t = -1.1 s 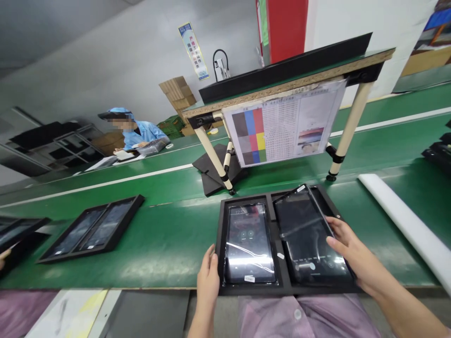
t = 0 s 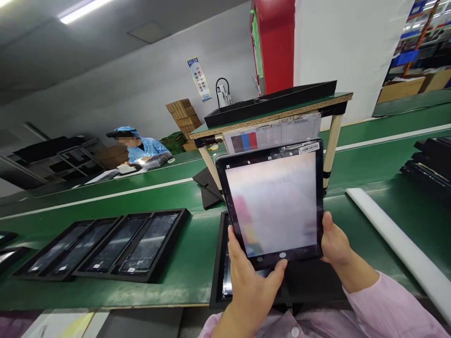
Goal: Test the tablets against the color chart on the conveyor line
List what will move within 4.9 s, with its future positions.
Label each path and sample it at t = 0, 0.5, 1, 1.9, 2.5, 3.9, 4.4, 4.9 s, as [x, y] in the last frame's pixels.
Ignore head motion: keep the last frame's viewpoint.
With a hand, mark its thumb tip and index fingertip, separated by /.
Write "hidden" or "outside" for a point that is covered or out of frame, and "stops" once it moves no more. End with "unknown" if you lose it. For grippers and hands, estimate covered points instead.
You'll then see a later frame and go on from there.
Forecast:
black tablet: [273, 206] [273, 207] [272, 209] [291, 239] [310, 243] [304, 242] stops
black foam tray: [134, 245] [134, 245] [134, 245] [134, 245] [134, 245] [134, 245] [143, 241] [174, 259]
black tablet with protective film: [116, 244] [116, 244] [116, 244] [116, 244] [116, 244] [116, 244] [116, 244] [133, 259]
black tablet with wrinkled film: [150, 243] [150, 243] [150, 243] [150, 243] [150, 243] [150, 243] [150, 243] [188, 249]
left hand: [275, 254]/[223, 230] [276, 250]/[224, 229] [280, 254]/[224, 230] [251, 252]/[251, 238] [287, 242]/[282, 233] [254, 260]/[259, 247] [169, 259]/[160, 255] [210, 273]/[205, 281]
right hand: [322, 210]/[291, 219] [321, 210]/[285, 216] [320, 211]/[282, 212] [321, 222]/[311, 187] [314, 234]/[307, 229] [332, 236]/[322, 234] unknown

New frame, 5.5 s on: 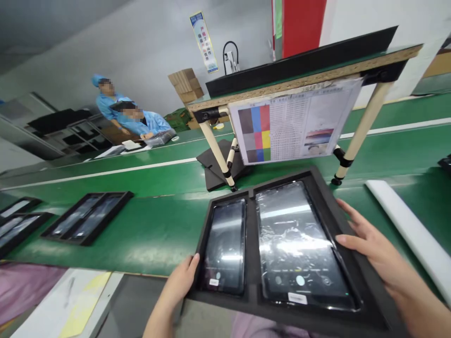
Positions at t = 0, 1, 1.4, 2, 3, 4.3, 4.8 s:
black foam tray: [262, 244] [283, 238] [284, 242] stops
black tablet with protective film: [227, 246] [246, 237] [250, 234] stops
black tablet with wrinkled film: [300, 242] [319, 236] [322, 238] stops
white foam strip: [410, 223] [410, 223] [352, 227] [331, 232] [327, 231] [429, 253] [413, 234]
left hand: [197, 251]/[200, 258] [217, 246]/[217, 233] [220, 243]/[221, 229] [236, 277]/[241, 262] [277, 273]/[283, 267] [323, 275]/[327, 267] [257, 271]/[263, 262]

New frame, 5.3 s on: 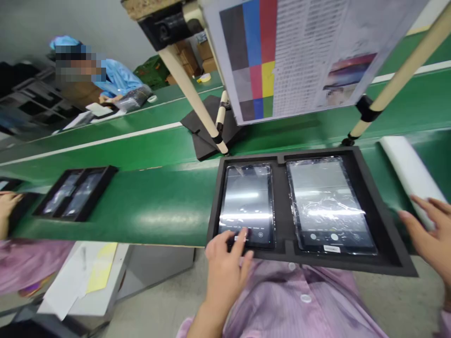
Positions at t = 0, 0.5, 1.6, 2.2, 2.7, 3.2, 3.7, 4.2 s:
black tablet with protective film: [247, 206] [247, 206] [250, 205] [288, 170] [290, 171] [289, 174] [301, 213] [297, 219]
white foam strip: [417, 183] [441, 215] stops
left hand: [244, 249]/[244, 230] [230, 239]/[217, 227] [222, 215]/[221, 197] [252, 238]/[227, 189] [290, 224]/[220, 196] [288, 237]/[219, 191] [242, 222]/[232, 192] [240, 235]/[232, 206]
right hand: [395, 206]/[401, 193] [356, 229]/[364, 194] [329, 222]/[315, 198] [396, 198]/[336, 187] [391, 199]/[332, 196] [391, 203]/[332, 199] outside/[396, 141] [443, 220]/[405, 134]

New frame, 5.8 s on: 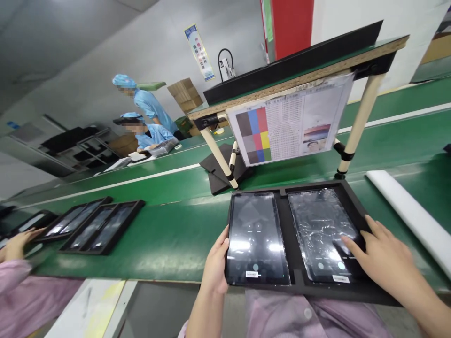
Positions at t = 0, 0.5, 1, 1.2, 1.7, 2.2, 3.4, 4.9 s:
black tablet with wrinkled film: [326, 236] [326, 236] [326, 236] [330, 237] [336, 236] [303, 199] [286, 198] [287, 207]
left hand: [233, 234]/[231, 225] [242, 250]/[235, 232] [251, 268]/[255, 258] [256, 272]/[261, 265] [286, 265]/[291, 254] [299, 256]/[245, 220] [295, 247]/[237, 229] [291, 250]/[239, 234]
right hand: [343, 234]/[352, 241] [341, 225]/[343, 222] [339, 226]/[348, 232] [352, 223]/[352, 224] [343, 230]/[344, 204] [365, 205]/[308, 205] [360, 204]/[299, 205] [349, 215]/[304, 224]

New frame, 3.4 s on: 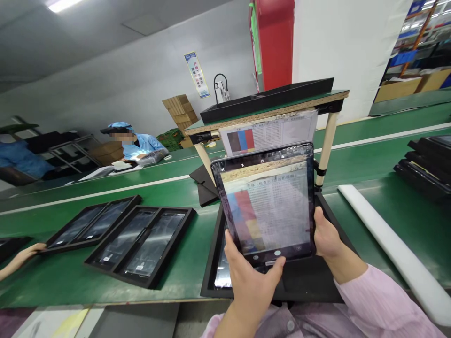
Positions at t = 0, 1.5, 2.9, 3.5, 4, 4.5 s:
black tablet with wrinkled film: [266, 206] [268, 214] [271, 221] [266, 239] [281, 262] [307, 251]
left hand: [274, 250]/[222, 233] [271, 254]/[225, 239] [278, 279]/[223, 258] [229, 271]/[227, 242] [238, 265]/[240, 247] [272, 241]/[270, 230]
right hand: [314, 206]/[276, 210] [311, 217]/[281, 228] [322, 235]/[280, 231] [333, 244]/[281, 226] [331, 253]/[322, 197] [355, 200]/[331, 189]

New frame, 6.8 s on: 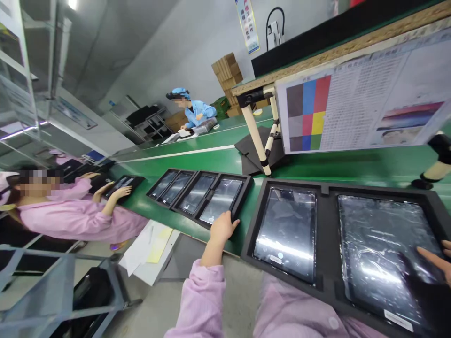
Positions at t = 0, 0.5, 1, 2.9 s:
black foam tray with two tablets: [209, 198] [241, 225] [295, 246] [311, 229]
left hand: [234, 219]/[229, 218] [273, 249]/[265, 260] [253, 236]/[251, 226] [265, 259]/[273, 246]

